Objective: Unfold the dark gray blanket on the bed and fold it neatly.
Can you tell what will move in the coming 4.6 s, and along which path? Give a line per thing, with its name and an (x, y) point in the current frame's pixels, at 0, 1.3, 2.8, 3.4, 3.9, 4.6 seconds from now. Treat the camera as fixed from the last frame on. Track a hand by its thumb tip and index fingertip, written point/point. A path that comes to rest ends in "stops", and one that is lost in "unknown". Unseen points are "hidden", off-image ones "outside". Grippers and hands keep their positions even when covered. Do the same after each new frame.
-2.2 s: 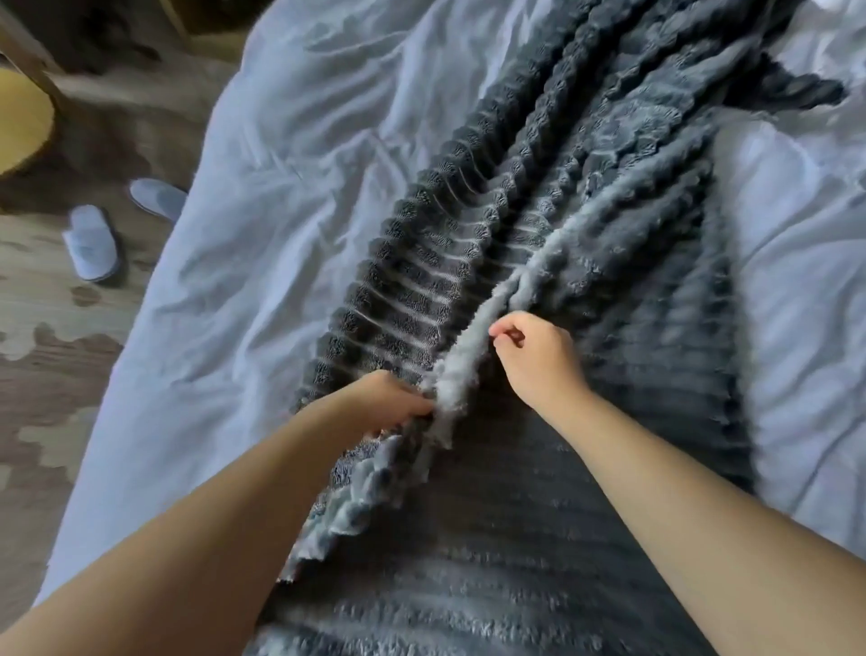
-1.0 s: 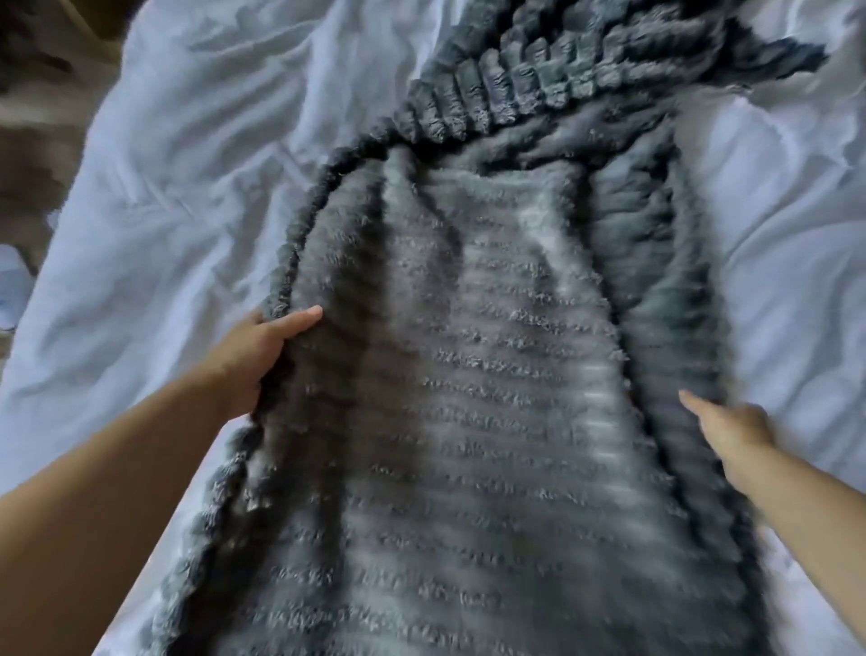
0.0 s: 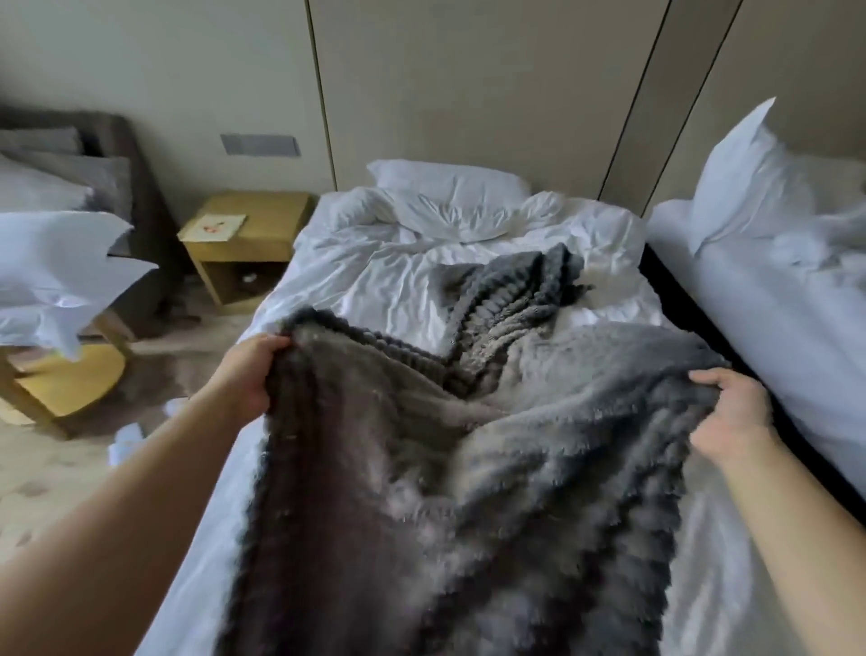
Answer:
dark gray ribbed blanket: (480, 453) (471, 539) (492, 447) (492, 435) (467, 441) (460, 488)
left hand: (296, 338)/(305, 336) (269, 635)/(265, 633) (411, 515)/(414, 531) (484, 449)/(476, 418) (413, 421)/(418, 444) (432, 464)/(434, 441)
right hand: (669, 368)/(667, 359) outside (518, 511)/(508, 525) (524, 421)/(520, 424) (497, 399)/(497, 412) (506, 477)/(507, 486)

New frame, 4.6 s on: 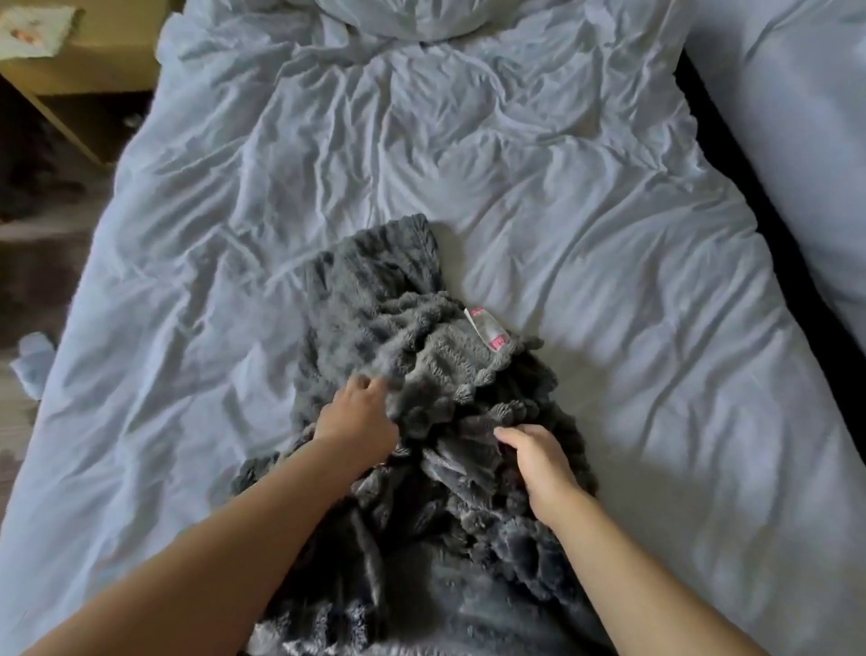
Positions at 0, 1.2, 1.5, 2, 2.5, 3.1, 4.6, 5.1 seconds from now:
dark gray ribbed blanket: (426, 446) (413, 527) (386, 408) (355, 245) (424, 321) hidden hidden hidden
right hand: (489, 427)/(491, 434) (400, 133)/(356, 132) outside/(490, 93) unknown

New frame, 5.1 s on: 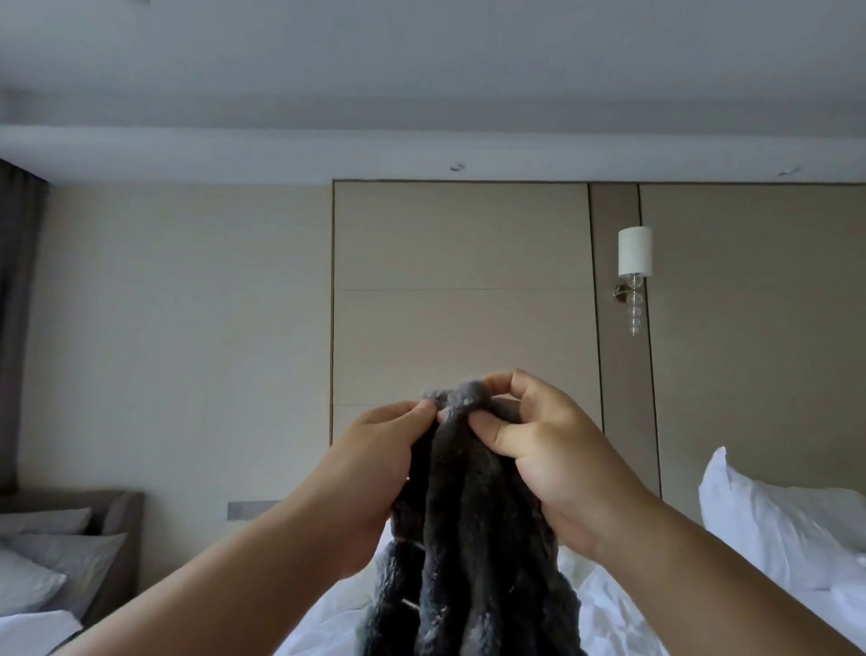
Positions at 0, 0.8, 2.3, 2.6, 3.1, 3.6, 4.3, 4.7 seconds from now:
dark gray ribbed blanket: (474, 541) outside outside outside outside outside outside outside
left hand: (438, 400)/(477, 420) (345, 459)/(365, 451) (369, 543)/(366, 557) outside outside outside outside outside
right hand: (462, 415)/(454, 402) outside (481, 655)/outside outside outside outside outside outside

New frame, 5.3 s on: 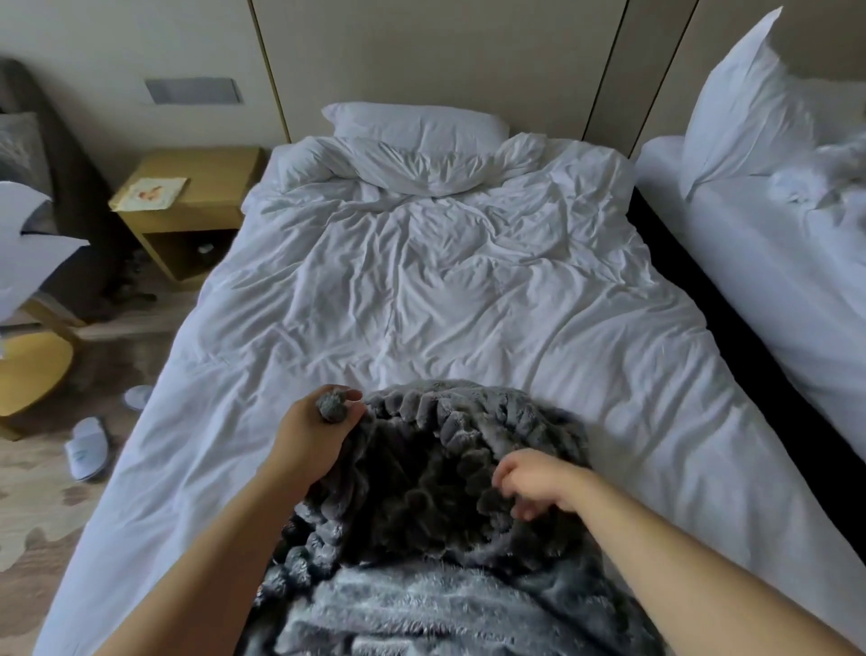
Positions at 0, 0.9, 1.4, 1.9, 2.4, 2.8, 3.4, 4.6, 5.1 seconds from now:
dark gray ribbed blanket: (433, 527) (436, 499) (415, 521) (440, 512) (394, 525) (347, 496) (322, 408) (366, 203) (426, 110)
left hand: (360, 399)/(360, 397) (215, 443)/(216, 438) (308, 427)/(330, 391) (269, 520)/(270, 535) (227, 504)/(244, 484) (185, 387)/(188, 373) (132, 310)/(113, 270) outside (330, 155)/(296, 189)

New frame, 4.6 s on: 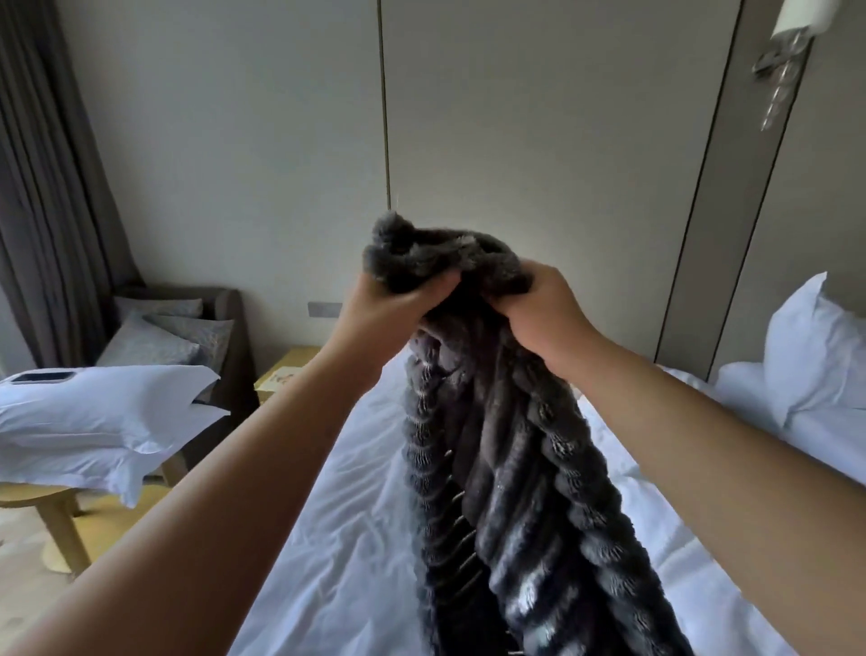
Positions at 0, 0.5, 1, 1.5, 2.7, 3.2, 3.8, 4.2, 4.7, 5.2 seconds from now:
dark gray ribbed blanket: (514, 460) (549, 404) (563, 389) (539, 424) (501, 470) (508, 649) outside (497, 495) (532, 607) outside
left hand: (460, 278)/(444, 254) (479, 413)/(455, 432) (548, 441)/(556, 444) (420, 423)/(425, 441) (480, 352)/(475, 389) (417, 456)/(390, 484) (484, 617)/(479, 618) (467, 366)/(450, 357) outside outside
right hand: (474, 286)/(472, 290) (535, 222)/(532, 207) (560, 201)/(553, 187) (593, 245)/(592, 237) (514, 330)/(525, 349) (561, 480)/(596, 488) (494, 639)/(518, 563) (500, 391)/(506, 390) outside outside

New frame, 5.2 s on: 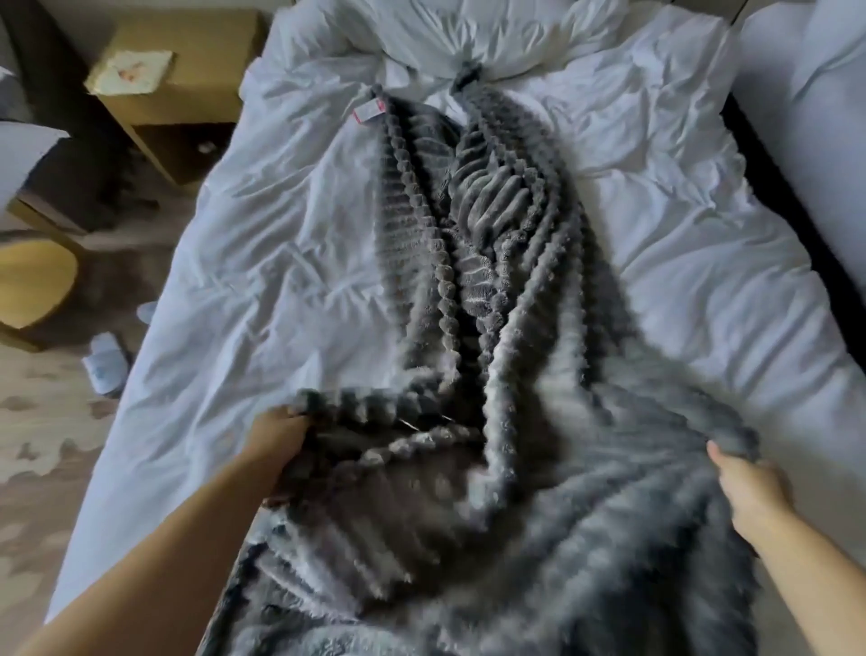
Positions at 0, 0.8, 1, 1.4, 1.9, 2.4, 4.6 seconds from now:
dark gray ribbed blanket: (494, 433) (460, 440) (458, 441) (467, 381) (475, 323) (439, 252) (469, 457)
left hand: (315, 428)/(319, 434) (266, 595)/(251, 616) unknown
right hand: (694, 454)/(716, 472) (401, 448)/(411, 401) (414, 501)/(410, 485) (448, 389)/(465, 374) (501, 328)/(503, 329) (315, 270)/(301, 270) (652, 486)/(656, 496)

